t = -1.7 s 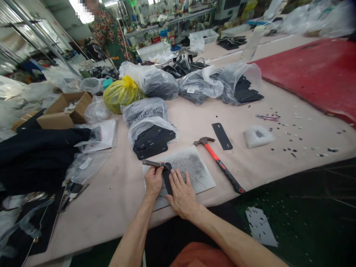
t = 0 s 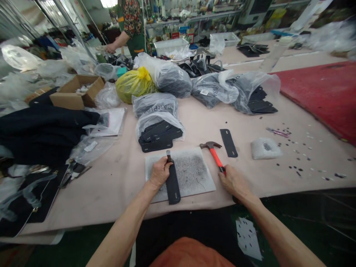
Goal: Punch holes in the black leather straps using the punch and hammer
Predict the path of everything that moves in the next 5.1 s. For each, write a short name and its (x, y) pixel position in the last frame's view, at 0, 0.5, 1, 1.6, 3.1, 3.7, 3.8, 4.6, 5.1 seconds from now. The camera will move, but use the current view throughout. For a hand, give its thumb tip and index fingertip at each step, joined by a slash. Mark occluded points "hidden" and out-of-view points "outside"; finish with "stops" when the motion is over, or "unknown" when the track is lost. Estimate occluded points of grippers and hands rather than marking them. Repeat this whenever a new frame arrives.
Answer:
claw hammer with orange and black handle: (221, 167) (218, 145) (210, 153) (215, 154) (221, 167) (221, 167) (221, 167) (223, 168) (224, 168)
metal hole punch: (169, 156) (170, 156) (170, 156) (169, 157) (158, 163) stops
black leather strap: (172, 183) (172, 183) (172, 183) (172, 183) (170, 167) stops
left hand: (170, 163)/(172, 161) (169, 163)/(171, 161) (169, 163)/(171, 161) (169, 163)/(171, 161) (164, 167)/(166, 165) stops
right hand: (221, 172)/(223, 172) (215, 153)/(216, 161) (213, 158)/(218, 165) (214, 160)/(219, 168) (177, 176)/(172, 168) (171, 154)/(170, 152) (171, 154)/(170, 153) (220, 153)/(221, 158) (213, 167)/(209, 161)

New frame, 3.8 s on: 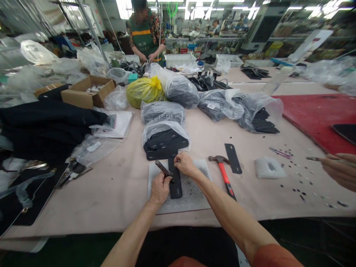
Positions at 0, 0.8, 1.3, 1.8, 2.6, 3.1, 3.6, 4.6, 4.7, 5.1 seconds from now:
claw hammer with orange and black handle: (227, 182) (229, 185) (231, 185) (230, 185) (230, 185) (230, 185) (230, 185) (228, 186) (230, 185) (244, 164)
metal hole punch: (164, 170) (164, 169) (164, 169) (164, 169) (164, 174) (163, 174) (165, 177) (174, 175) stops
black leather strap: (175, 178) (176, 177) (176, 177) (176, 177) (173, 171) hidden hidden (173, 168) stops
left hand: (169, 177)/(171, 174) (170, 176)/(172, 174) (171, 176)/(172, 173) (170, 176)/(172, 174) (172, 179)/(173, 177) (172, 180)/(174, 177) (173, 181)/(175, 178) (175, 182)/(177, 179) stops
right hand: (176, 163)/(175, 163) (226, 168)/(227, 174) (220, 183)/(215, 175) (244, 244)/(234, 244) (182, 190)/(180, 175) unknown

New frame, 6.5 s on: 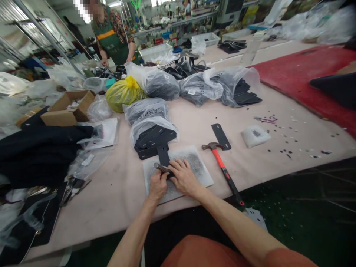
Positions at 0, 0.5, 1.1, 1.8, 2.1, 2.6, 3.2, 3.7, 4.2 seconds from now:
metal hole punch: (163, 169) (150, 171) (154, 170) (153, 170) (153, 170) (152, 169) (154, 170) (155, 170) (146, 173)
black leather strap: (165, 160) (164, 162) (164, 163) (164, 163) (164, 163) (164, 163) (165, 163) (165, 163) (169, 154)
left hand: (165, 172)/(167, 170) (156, 173)/(158, 171) (159, 174)/(163, 170) (159, 174)/(163, 170) (159, 174)/(163, 169) (159, 173)/(163, 169) (160, 174)/(163, 170) (159, 174)/(163, 170) (155, 173)/(157, 169)
right hand: (171, 178)/(167, 167) (168, 168)/(168, 158) (174, 176)/(169, 173) (175, 177)/(171, 176) (172, 176)/(168, 174) (172, 173)/(170, 174) (231, 220)/(236, 230) (189, 176)/(187, 176) (171, 147)/(168, 143)

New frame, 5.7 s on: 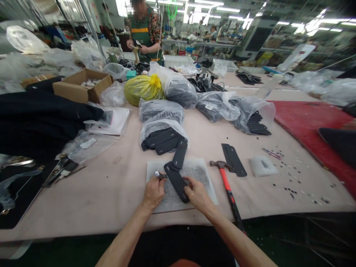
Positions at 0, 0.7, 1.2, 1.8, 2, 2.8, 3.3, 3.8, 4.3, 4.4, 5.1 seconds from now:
metal hole punch: (160, 176) (178, 149) (165, 148) (156, 163) (151, 165) (150, 165) (144, 170) (160, 163) (167, 164) (167, 165) (169, 166)
black leather strap: (177, 182) (176, 189) (176, 191) (175, 192) (176, 192) (177, 190) (190, 191) (180, 189) (178, 193) stops
black leather strap: (180, 154) (182, 148) (177, 149) (173, 152) stops
left hand: (163, 179)/(166, 175) (182, 158)/(184, 157) (171, 155)/(173, 154) (165, 167)/(168, 166) (161, 169)/(164, 167) (161, 168)/(162, 166) (156, 171)/(158, 169) (168, 168)/(171, 165) (174, 169)/(177, 167) stops
right hand: (188, 186)/(182, 178) (184, 193)/(175, 176) (184, 199)/(179, 182) (175, 201)/(169, 187) (177, 206)/(168, 186) (182, 202)/(169, 188) (180, 189)/(187, 179) (179, 182)/(182, 177) (179, 189)/(180, 177) stops

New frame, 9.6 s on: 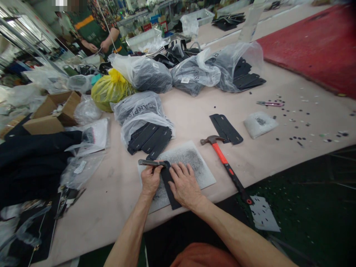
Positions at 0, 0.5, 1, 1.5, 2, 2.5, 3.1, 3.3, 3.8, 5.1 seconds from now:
claw hammer with orange and black handle: (226, 164) (226, 164) (226, 164) (226, 164) (226, 164) (224, 165) (207, 149) (187, 165) (192, 165) (212, 150)
metal hole punch: (151, 163) (151, 163) (153, 163) (155, 164) (159, 161) (161, 161) (162, 161) (162, 162) (163, 163) (142, 157)
left hand: (161, 165)/(162, 162) (161, 165)/(162, 162) (161, 165)/(162, 162) (162, 166)/(164, 162) (163, 166)/(165, 162) (163, 167)/(165, 165) (163, 167)/(164, 165) (163, 167)/(164, 165) (163, 167)/(164, 167) (151, 160)/(153, 160)
right hand: (170, 183)/(169, 169) (170, 182)/(169, 169) (170, 182)/(169, 169) (170, 182)/(169, 169) (170, 184)/(169, 170) (224, 169)/(226, 166) (205, 158)/(208, 166) (191, 166)/(200, 170) (190, 166)/(201, 170) (172, 214)/(164, 180)

